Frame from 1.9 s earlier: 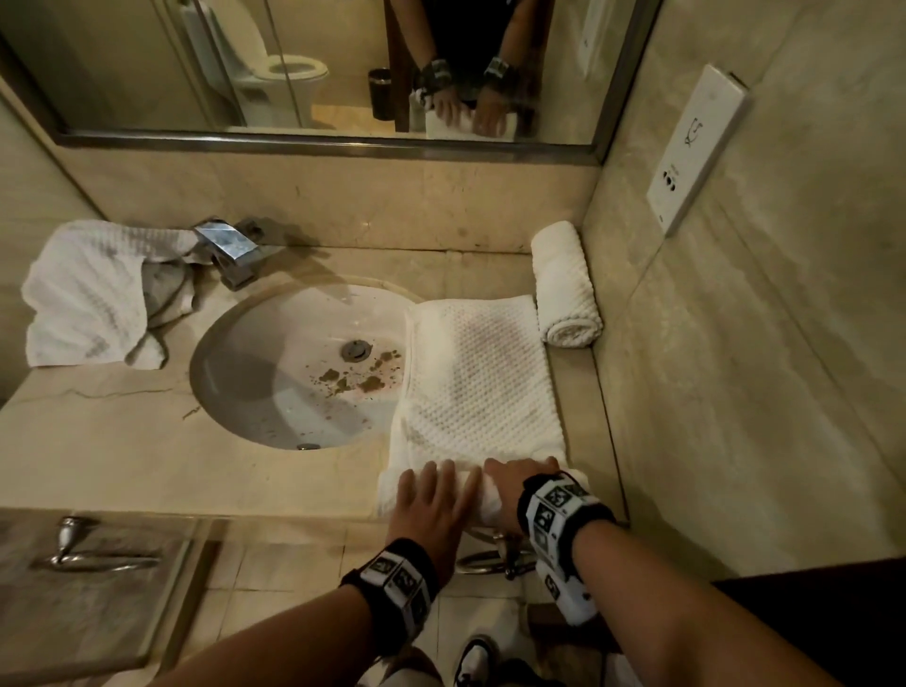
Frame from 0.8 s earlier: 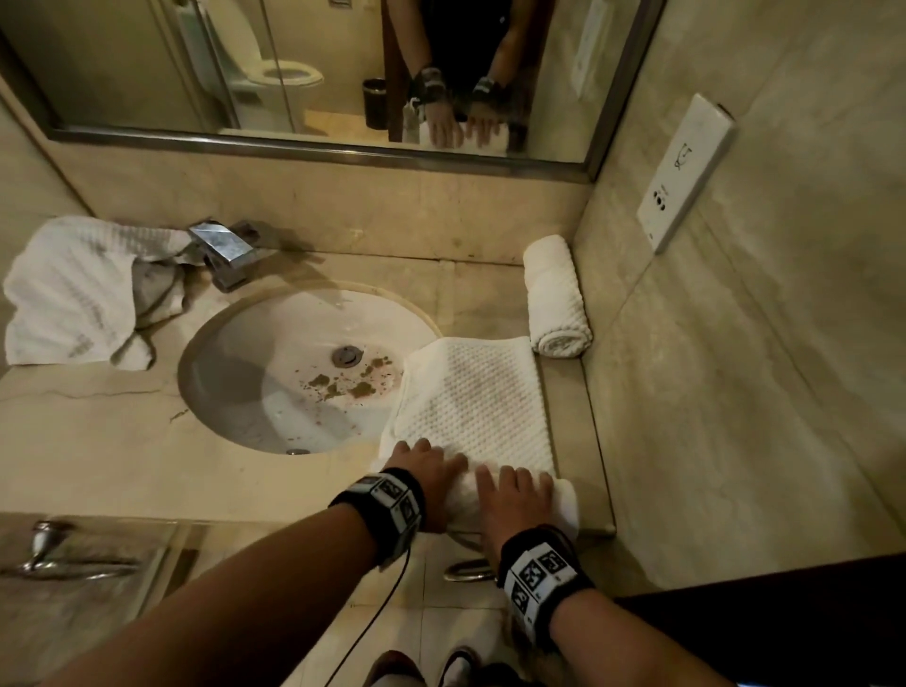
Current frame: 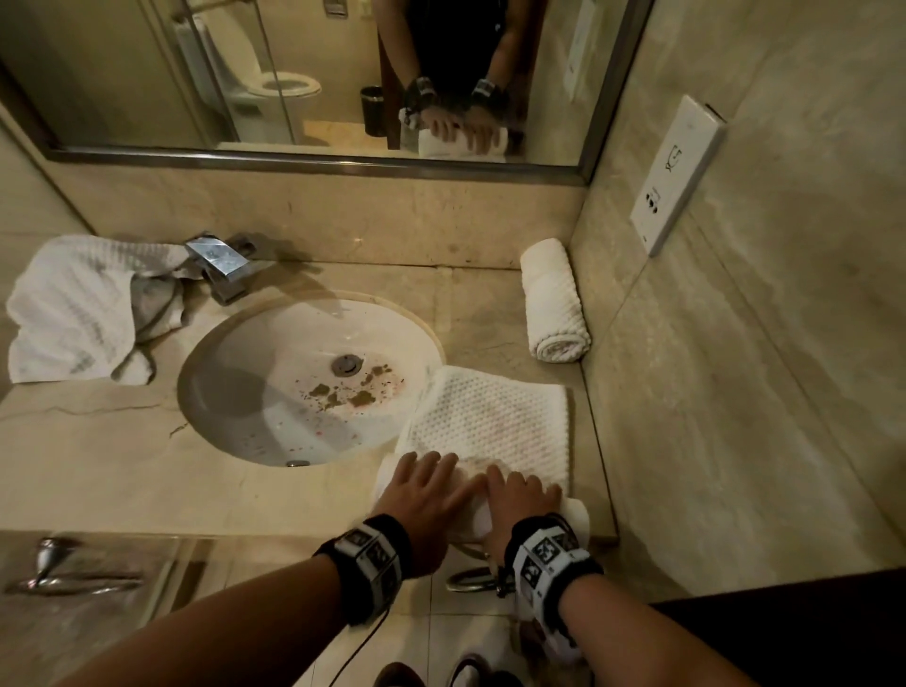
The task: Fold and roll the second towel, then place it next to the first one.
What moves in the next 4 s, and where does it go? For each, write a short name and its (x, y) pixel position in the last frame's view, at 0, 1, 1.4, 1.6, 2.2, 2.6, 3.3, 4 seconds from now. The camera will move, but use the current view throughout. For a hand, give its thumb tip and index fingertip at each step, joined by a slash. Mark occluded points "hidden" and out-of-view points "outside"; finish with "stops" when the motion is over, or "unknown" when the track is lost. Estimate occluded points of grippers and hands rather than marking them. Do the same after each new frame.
white textured towel: (486, 460) (499, 477) (495, 484) (497, 486) (495, 488) (487, 493) (474, 344) (499, 309)
left hand: (441, 533)/(480, 467) (481, 521)/(489, 462) (477, 533)/(511, 460) (476, 509)/(503, 449) (509, 465)/(486, 478) (505, 438)/(456, 431) (478, 277)/(469, 281) (502, 296)/(476, 281)
right hand: (477, 534)/(489, 467) (492, 526)/(502, 458) (475, 529)/(485, 475) (494, 526)/(511, 453) (486, 542)/(516, 488) (475, 534)/(496, 492) (476, 400)/(497, 362) (480, 305)/(503, 333)

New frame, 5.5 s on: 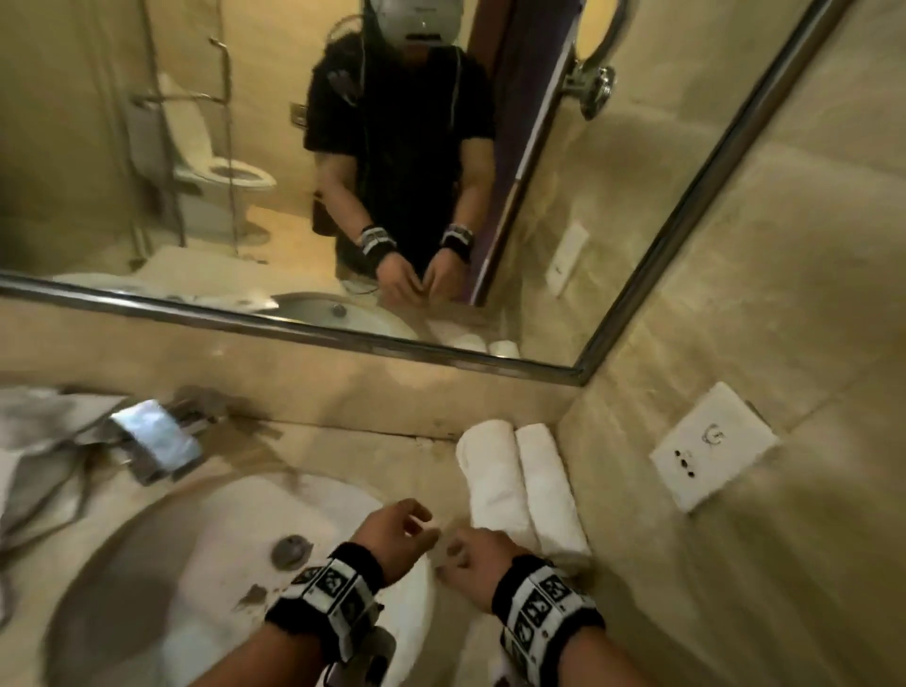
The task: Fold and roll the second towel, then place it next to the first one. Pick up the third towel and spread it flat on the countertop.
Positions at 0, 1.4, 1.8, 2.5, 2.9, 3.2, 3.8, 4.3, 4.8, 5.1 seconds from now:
white textured towel: (40, 460) outside outside hidden hidden hidden hidden hidden hidden hidden
left hand: (440, 530)/(431, 522) outside outside unknown
right hand: (433, 569)/(447, 553) outside/(15, 460) outside unknown

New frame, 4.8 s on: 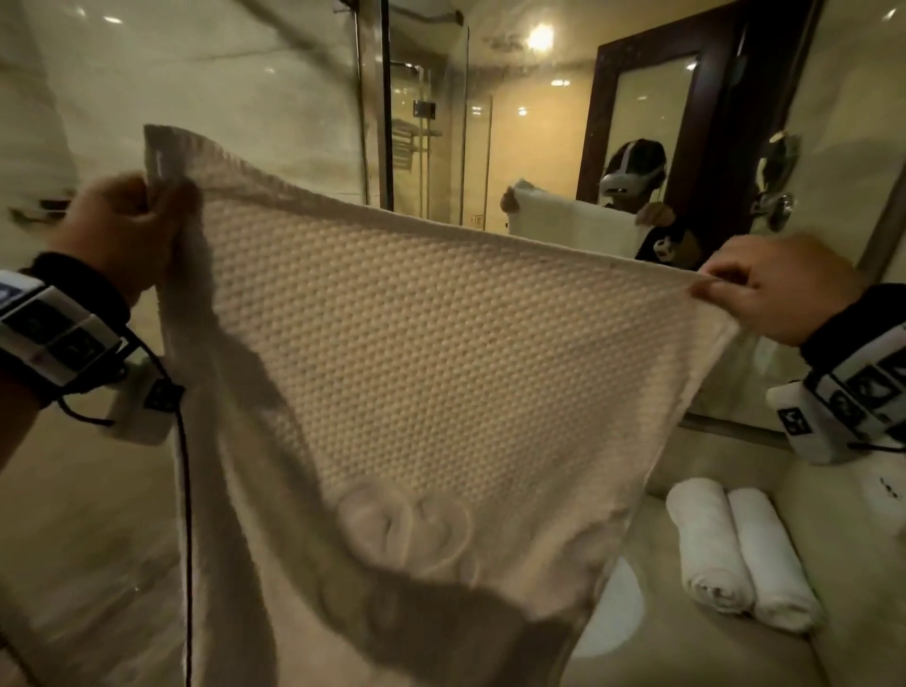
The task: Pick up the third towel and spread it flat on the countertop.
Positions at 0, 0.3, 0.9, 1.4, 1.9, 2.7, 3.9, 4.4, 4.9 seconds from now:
white textured towel: (411, 467) (475, 453) (555, 465) (500, 502) (541, 450) (515, 461) (349, 440) (352, 417) (389, 450)
left hand: (169, 166)/(182, 219) (239, 189)/(244, 212) (320, 192)/(334, 198) (451, 203)/(476, 208) (554, 233)/(576, 250) (456, 209)/(470, 231) (256, 214)/(258, 238) (322, 299)/(316, 316) (368, 370)/(370, 380)
right hand: (687, 284)/(694, 288) (765, 209)/(769, 212) outside (674, 203)/(640, 191) (584, 263)/(569, 262) (720, 360)/(733, 386) (467, 236)/(484, 246) (426, 314)/(435, 321) (448, 383)/(452, 387)

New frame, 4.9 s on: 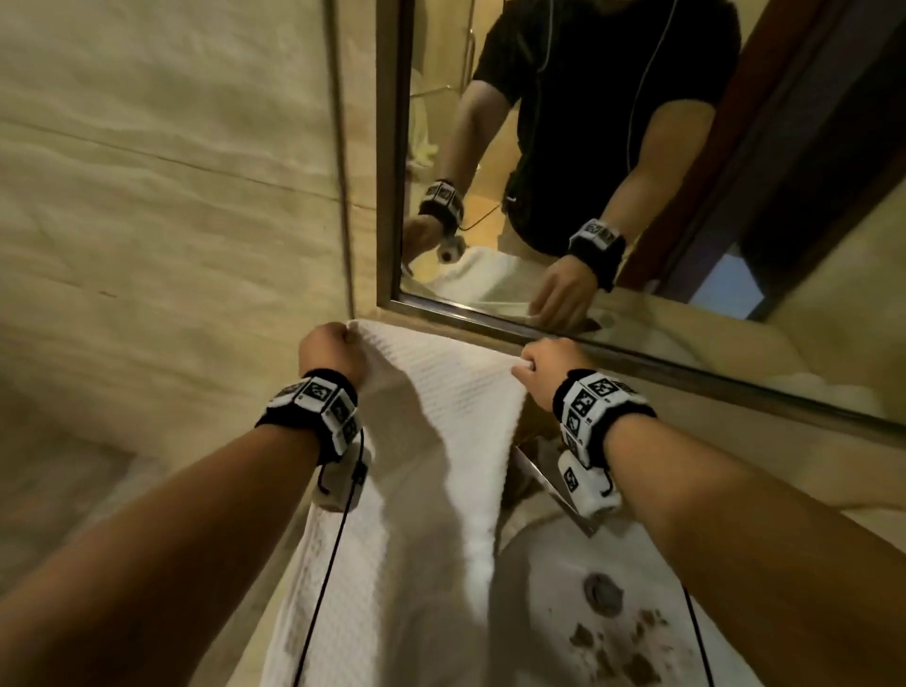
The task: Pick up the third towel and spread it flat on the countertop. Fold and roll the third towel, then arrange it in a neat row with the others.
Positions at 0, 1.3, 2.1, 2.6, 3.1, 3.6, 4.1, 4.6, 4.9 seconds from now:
white textured towel: (418, 517) (400, 601) (388, 566) (394, 584) outside outside outside outside outside
left hand: (349, 334)/(352, 351) (309, 593)/(288, 606) (321, 446)/(313, 466) (302, 632)/(293, 598) outside outside outside outside outside
right hand: (516, 367)/(531, 382) (463, 629)/(483, 650) (473, 502)/(481, 520) (464, 667)/(483, 643) outside outside outside outside outside

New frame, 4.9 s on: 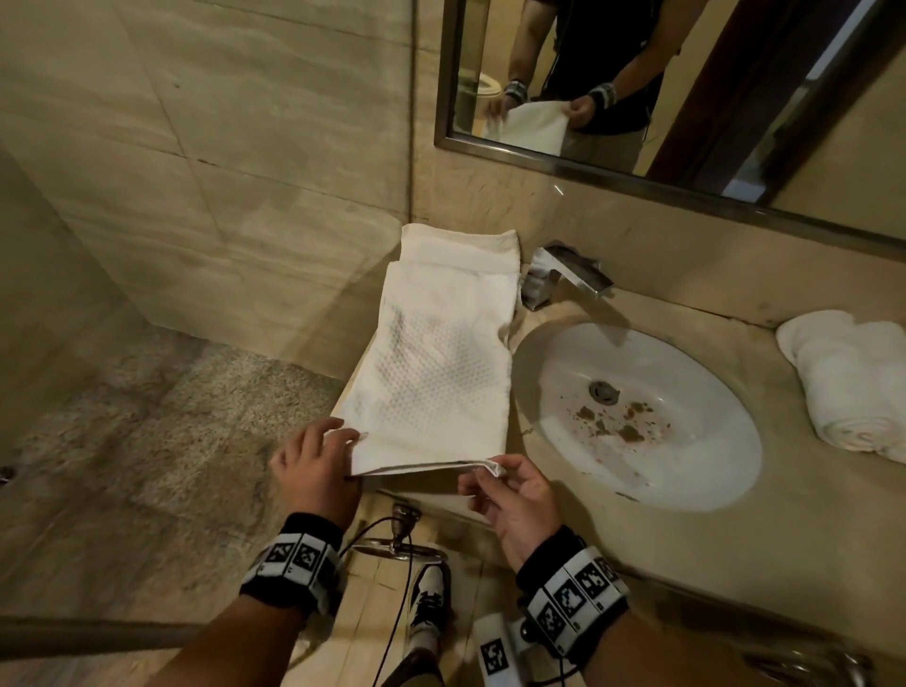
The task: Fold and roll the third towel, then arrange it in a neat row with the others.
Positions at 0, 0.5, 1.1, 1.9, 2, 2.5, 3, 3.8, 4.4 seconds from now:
white textured towel: (439, 357) (436, 360) (432, 396) (438, 381) (438, 378) (444, 355) (447, 341) (453, 344) (453, 351)
left hand: (356, 472)/(353, 443) (313, 446)/(319, 429) (321, 512)/(333, 498) (379, 508)/(385, 481) (377, 494)/(386, 473) (376, 465)/(393, 431) (404, 441)/(404, 417) (411, 442)/(421, 404) (406, 456)/(430, 413)
right hand: (476, 475)/(487, 466) (499, 476)/(507, 468) (489, 551)/(489, 549) (489, 487)/(492, 465) (456, 529)/(462, 503) (471, 457)/(460, 445) (459, 512)/(457, 461) (492, 476)/(473, 422) (491, 477)/(472, 430)

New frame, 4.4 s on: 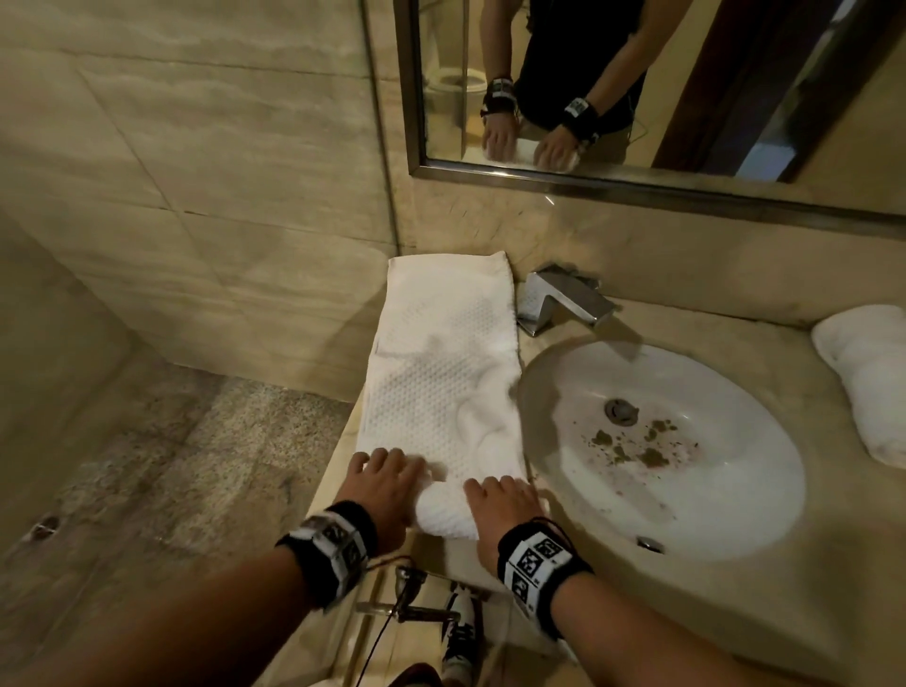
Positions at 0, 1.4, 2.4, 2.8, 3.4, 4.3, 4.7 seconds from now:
white textured towel: (444, 399) (444, 409) (447, 418) (448, 437) (444, 454) (468, 503) (481, 508)
left hand: (401, 521)/(425, 469) (408, 521)/(429, 471) (421, 524)/(446, 456) (443, 527)/(443, 478) (448, 519)/(439, 471) (431, 565)/(477, 490) (473, 544)/(481, 468)
right hand: (493, 537)/(472, 484) (483, 521)/(474, 472) (491, 523)/(473, 461) (491, 542)/(468, 467) (483, 531)/(464, 465) (494, 588)/(483, 493) (498, 569)/(492, 482)

